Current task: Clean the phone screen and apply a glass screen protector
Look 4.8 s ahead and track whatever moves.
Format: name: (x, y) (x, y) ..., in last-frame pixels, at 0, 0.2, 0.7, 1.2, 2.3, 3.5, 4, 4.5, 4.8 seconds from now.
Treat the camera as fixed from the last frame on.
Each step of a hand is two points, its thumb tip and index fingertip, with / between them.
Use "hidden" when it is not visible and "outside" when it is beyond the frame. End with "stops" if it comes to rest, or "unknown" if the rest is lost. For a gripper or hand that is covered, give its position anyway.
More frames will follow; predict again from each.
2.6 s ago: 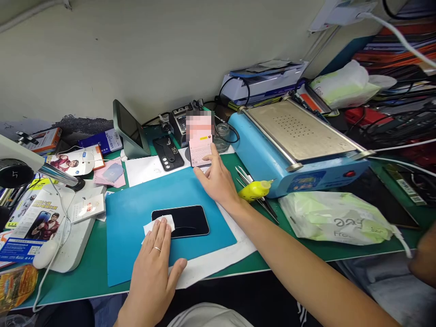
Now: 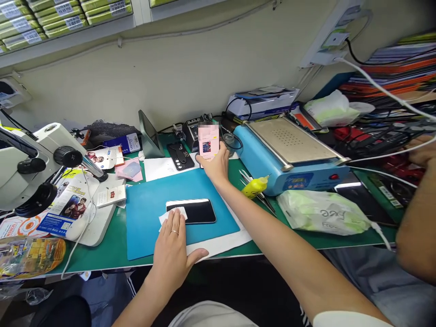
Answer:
white cleaning wipe: (173, 215) (173, 215) (174, 212) (174, 212) (203, 205) (200, 201) (207, 211) (207, 202) (206, 199)
left hand: (205, 249)/(185, 214) (204, 247)/(185, 213) (202, 245)/(188, 210) (203, 246)/(187, 210) (228, 230)/(216, 205) (222, 233)/(218, 207) (222, 233)/(223, 213) (230, 234)/(228, 211) (227, 234)/(226, 210)
right hand: (198, 158)/(218, 142) (197, 157)/(217, 141) (210, 166)/(220, 147) (212, 163)/(219, 147) (212, 156)/(220, 139) (192, 224)/(191, 201) (199, 228)/(198, 206) (205, 224)/(203, 204) (201, 222)/(199, 202)

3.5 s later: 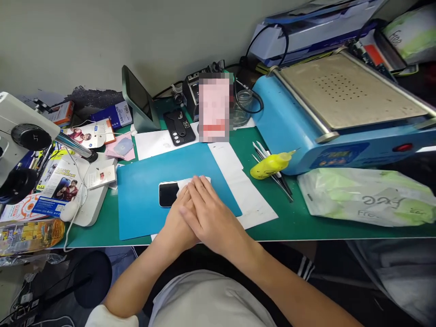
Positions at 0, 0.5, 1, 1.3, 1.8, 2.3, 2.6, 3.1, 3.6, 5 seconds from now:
white cleaning wipe: (193, 184) (200, 195) (201, 185) (200, 181) (184, 195) (182, 189) (184, 189) (179, 190) (171, 189) (196, 184)
left hand: (215, 218)/(213, 190) (216, 218)/(220, 196) (224, 218)/(225, 194) (222, 218)/(223, 192) (196, 219)/(201, 196) unknown
right hand: (179, 212)/(182, 185) (186, 216)/(190, 189) (193, 212)/(196, 188) (190, 209)/(192, 185) (167, 223)/(171, 192) (170, 219)/(174, 193) (171, 215)/(174, 191) (164, 215)/(170, 190) (154, 217)/(161, 192) (187, 211)/(191, 187)

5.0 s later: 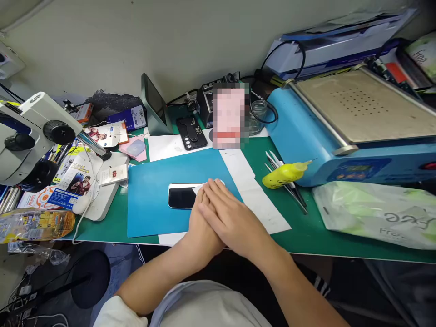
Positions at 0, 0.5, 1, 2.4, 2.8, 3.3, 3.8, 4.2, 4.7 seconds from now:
white cleaning wipe: (207, 186) (207, 198) (210, 188) (200, 202) (193, 194) (187, 202) (189, 195) (198, 198) (197, 203)
right hand: (198, 212)/(202, 190) (193, 214)/(200, 190) (197, 213)/(203, 189) (189, 225)/(190, 197) (182, 228)/(186, 199) (170, 227)/(177, 198) (179, 232)/(182, 200) (210, 200)/(210, 185) (208, 206)/(203, 209)

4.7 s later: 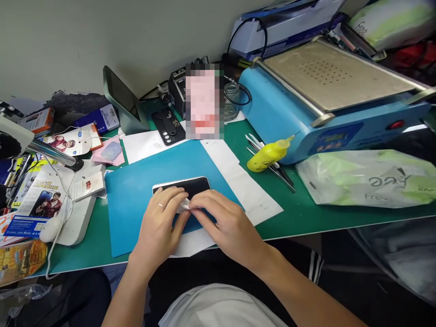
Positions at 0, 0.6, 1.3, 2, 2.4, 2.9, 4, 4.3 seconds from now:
white cleaning wipe: (183, 205) (187, 252) (180, 189) (163, 196) (200, 185) (178, 193) (188, 187) (179, 183)
left hand: (187, 210)/(189, 198) (168, 225)/(167, 227) (199, 211)/(190, 183) (192, 210)/(171, 177) (239, 223)/(211, 168) (217, 220)/(192, 172) (216, 219)/(217, 185) unknown
right hand: (195, 206)/(190, 211) (183, 220)/(182, 223) (193, 210)/(185, 211) (224, 191)/(216, 192) (234, 191)/(226, 198) (243, 187)/(232, 193) (164, 211)/(178, 180) (163, 205)/(175, 177)

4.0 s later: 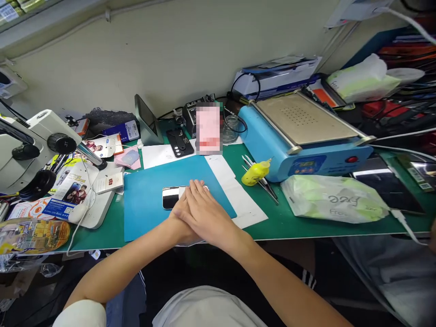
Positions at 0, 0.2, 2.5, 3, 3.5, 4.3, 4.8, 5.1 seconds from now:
white cleaning wipe: (193, 191) (187, 186) hidden (194, 201) (191, 196) (168, 196) (211, 197) (201, 177)
right hand: (173, 206)/(185, 184) (173, 201)/(183, 182) (151, 207)/(161, 186) unknown

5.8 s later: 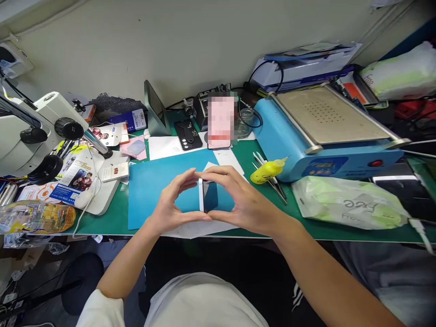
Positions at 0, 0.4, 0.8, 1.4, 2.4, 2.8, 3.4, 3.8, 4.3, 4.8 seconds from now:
black-screen phone with silver edges: (204, 195) (209, 197) (208, 197) (209, 197) (208, 203) (206, 203) (193, 198) (187, 197) stops
clear glass screen protector: hidden hidden hidden hidden hidden (212, 200) (222, 170) (178, 168) (187, 165) (178, 163)
left hand: (211, 223)/(197, 169) (218, 227)/(206, 171) (219, 227)/(207, 172) (218, 228)/(206, 172) (218, 236)/(209, 185) (217, 235)/(208, 185) (182, 217)/(173, 184) (165, 193)/(158, 161) (190, 186)/(189, 144) (175, 176)/(177, 152)
right hand: (203, 210)/(197, 175) (209, 213)/(204, 181) (210, 213)/(206, 188) (209, 212)/(206, 182) (209, 220)/(205, 191) (212, 218)/(209, 193) (216, 186)/(228, 140) (184, 168)/(187, 137) (192, 174)/(203, 127) (202, 179)/(213, 164)

